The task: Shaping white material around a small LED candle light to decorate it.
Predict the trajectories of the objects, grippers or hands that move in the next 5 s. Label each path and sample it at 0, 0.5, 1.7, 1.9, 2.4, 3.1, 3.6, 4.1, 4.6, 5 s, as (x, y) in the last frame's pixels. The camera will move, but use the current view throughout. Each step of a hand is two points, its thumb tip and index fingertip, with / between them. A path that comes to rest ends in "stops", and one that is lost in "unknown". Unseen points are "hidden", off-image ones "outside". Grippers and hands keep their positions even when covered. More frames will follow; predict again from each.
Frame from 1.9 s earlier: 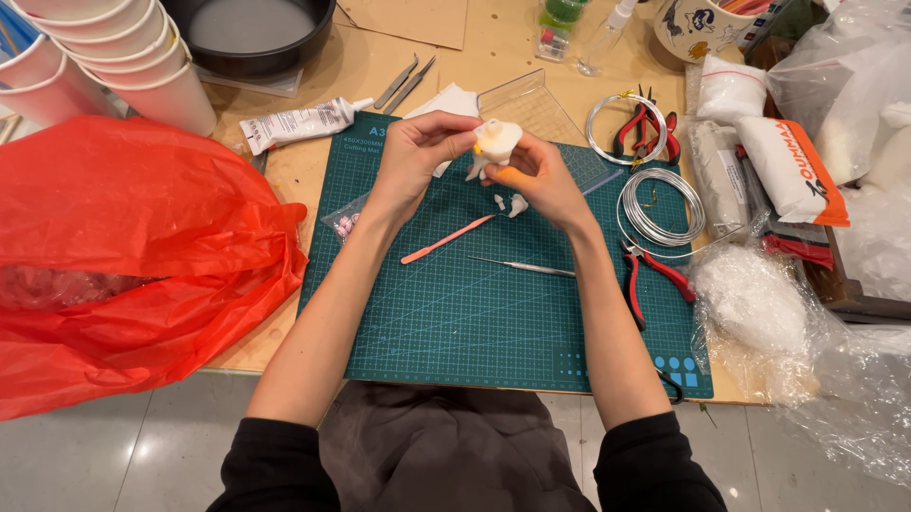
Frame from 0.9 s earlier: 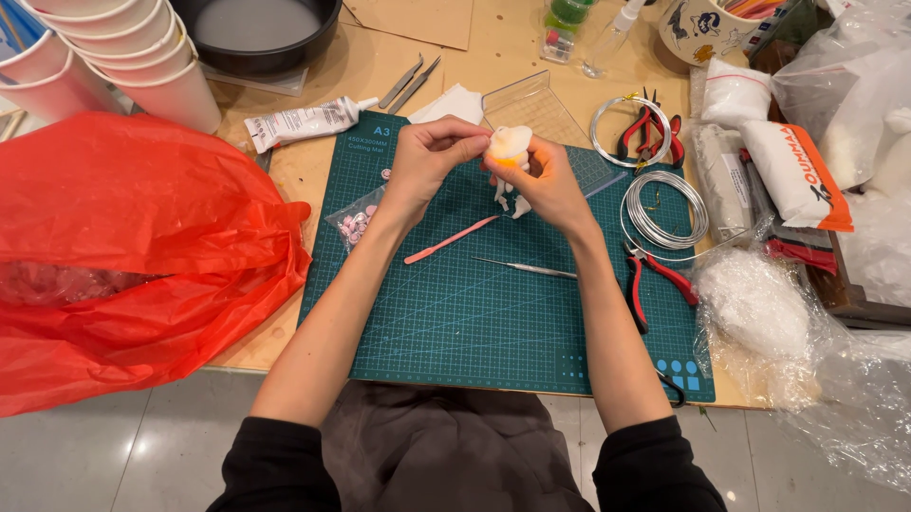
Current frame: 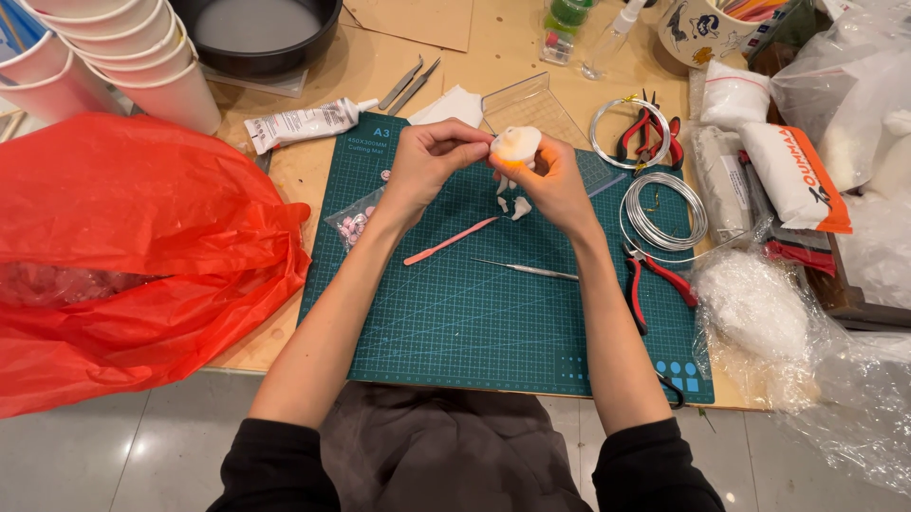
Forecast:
LED candle light covered in white clay: (515, 149) (516, 147) (526, 148) (525, 145) (518, 146) (511, 146) (493, 149) (498, 139) (518, 127) (520, 126)
left hand: (482, 147)/(490, 140) (483, 146)/(488, 141) (491, 146)/(495, 138) (492, 142)/(496, 138) (491, 140)/(496, 134) (488, 137)/(491, 131) (494, 160)/(499, 111) (470, 128)/(482, 112) (487, 147)/(487, 123) (494, 159)/(495, 142)
right hand: (497, 162)/(496, 150) (498, 161)/(496, 149) (504, 163)/(509, 151) (506, 159)/(507, 148) (503, 159)/(502, 145) (496, 169)/(494, 140) (483, 167)/(479, 140) (486, 166)/(483, 135) (502, 151)/(504, 117) (503, 147)/(505, 115)

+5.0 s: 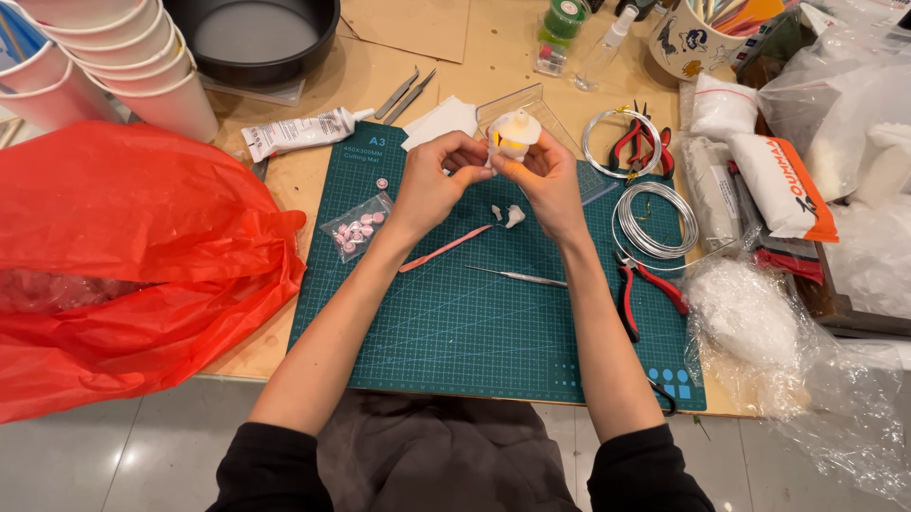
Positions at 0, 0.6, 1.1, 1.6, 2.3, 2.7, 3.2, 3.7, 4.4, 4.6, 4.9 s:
LED candle light covered in white clay: (512, 139) (510, 137) (510, 140) (484, 153) stops
left hand: (487, 172)/(488, 155) (486, 176)/(486, 150) (487, 179)/(486, 157) (474, 141)/(479, 113) (474, 160)/(481, 122) (476, 154)/(478, 121) (478, 158)/(480, 123) (479, 158)/(475, 125) (479, 159)/(482, 115) (478, 155)/(474, 121) (477, 157)/(473, 123)
right hand: (495, 160)/(498, 128) (496, 158)/(510, 118) (495, 162)/(509, 126) (473, 176)/(480, 139) (472, 178)/(477, 143) (473, 174)/(482, 146) (476, 173)/(484, 146) (474, 174)/(480, 147) (471, 174)/(516, 94) (472, 175)/(495, 111) (475, 174)/(496, 127)

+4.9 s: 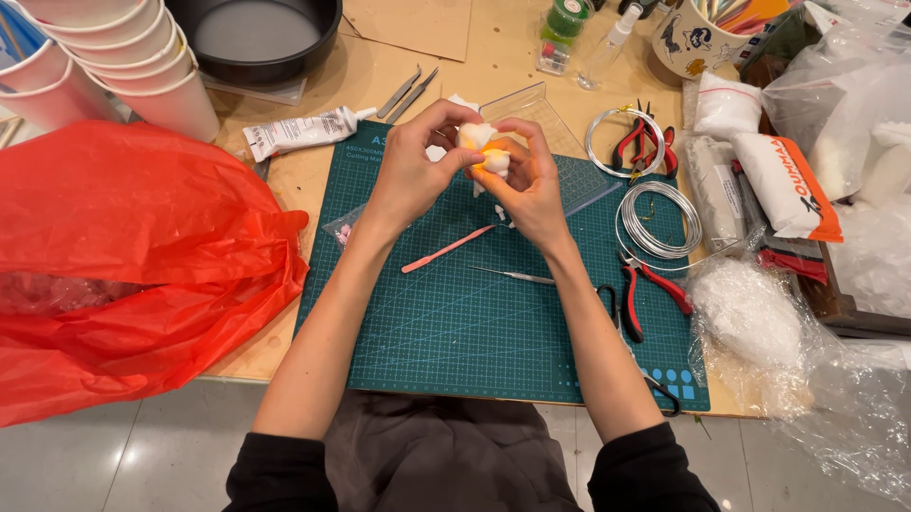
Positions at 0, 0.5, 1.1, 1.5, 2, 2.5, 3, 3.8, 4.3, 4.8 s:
LED candle light covered in white clay: (484, 149) (486, 149) (487, 151) (483, 155) (478, 165) (491, 154) (514, 140) stops
left hand: (480, 155)/(476, 121) (482, 158)/(481, 119) (472, 137)/(478, 121) (470, 139)/(476, 124) (473, 149)/(475, 132) (466, 136)/(476, 108) (483, 167)/(480, 159) (482, 169)/(478, 159) (476, 169)/(477, 163) (473, 173)/(478, 167)
right hand: (477, 172)/(499, 125) (476, 172)/(496, 125) (477, 174)/(494, 124) (475, 175)/(478, 148) (470, 189)/(466, 159) (479, 175)/(479, 144) (500, 159)/(504, 130) (493, 169)/(511, 115) (495, 169)/(502, 141) (500, 169)/(502, 139)

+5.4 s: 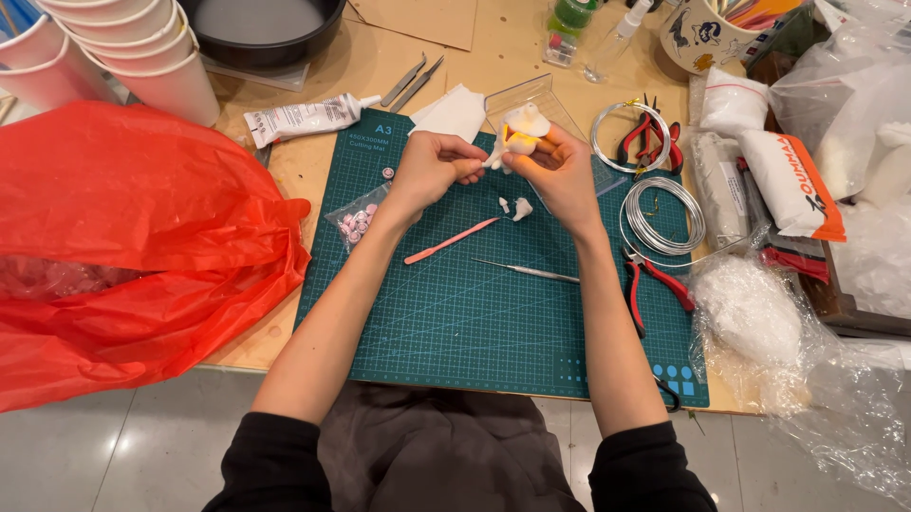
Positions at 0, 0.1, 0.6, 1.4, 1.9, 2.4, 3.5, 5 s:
LED candle light covered in white clay: (521, 134) (521, 134) (518, 137) (513, 147) (512, 150) (521, 143) stops
left hand: (478, 162)/(486, 157) (478, 164)/(485, 157) (482, 165)/(484, 170) (473, 168)/(477, 160) (461, 166)/(464, 158) (473, 161)/(475, 167) (475, 165)/(478, 175) (482, 176)/(482, 171)
right hand: (507, 157)/(510, 127) (507, 157)/(510, 127) (506, 160)/(509, 129) (498, 170)/(503, 140) (496, 176)/(509, 126) (504, 164)/(518, 116) stops

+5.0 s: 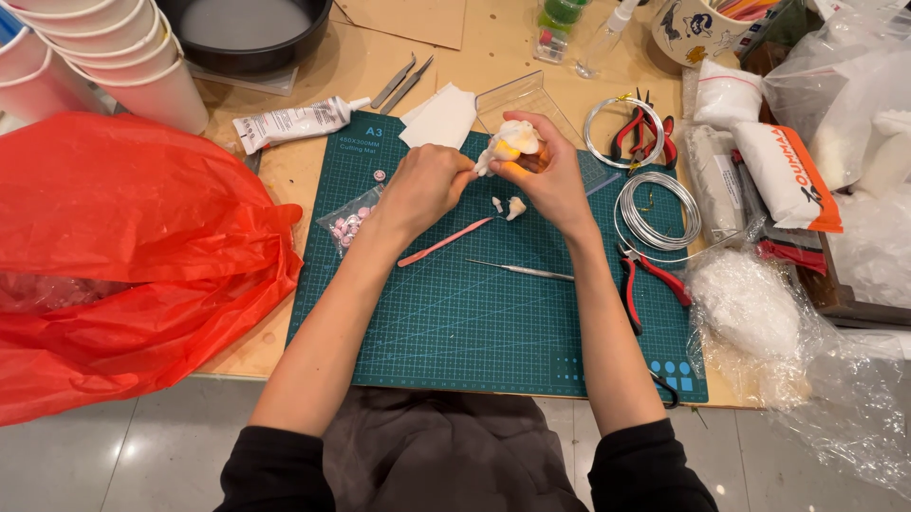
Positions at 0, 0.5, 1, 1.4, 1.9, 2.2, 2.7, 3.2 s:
LED candle light covered in white clay: (510, 144) (499, 144) (488, 144) (479, 138) (474, 131) (474, 124) (481, 122) (485, 115)
left hand: (472, 176)/(471, 170) (469, 146)/(470, 133) (472, 151)/(473, 147) (463, 141)/(465, 134) (459, 129)/(465, 124) (457, 124)/(465, 117) (469, 138)/(471, 118) (471, 132)/(472, 114)
right hand: (492, 168)/(504, 114) (488, 170)/(503, 110) (478, 173)/(495, 113) (480, 172)/(482, 139) (484, 165)/(478, 138) (491, 153)/(478, 131) (491, 153)/(483, 133) (492, 150)/(492, 120)

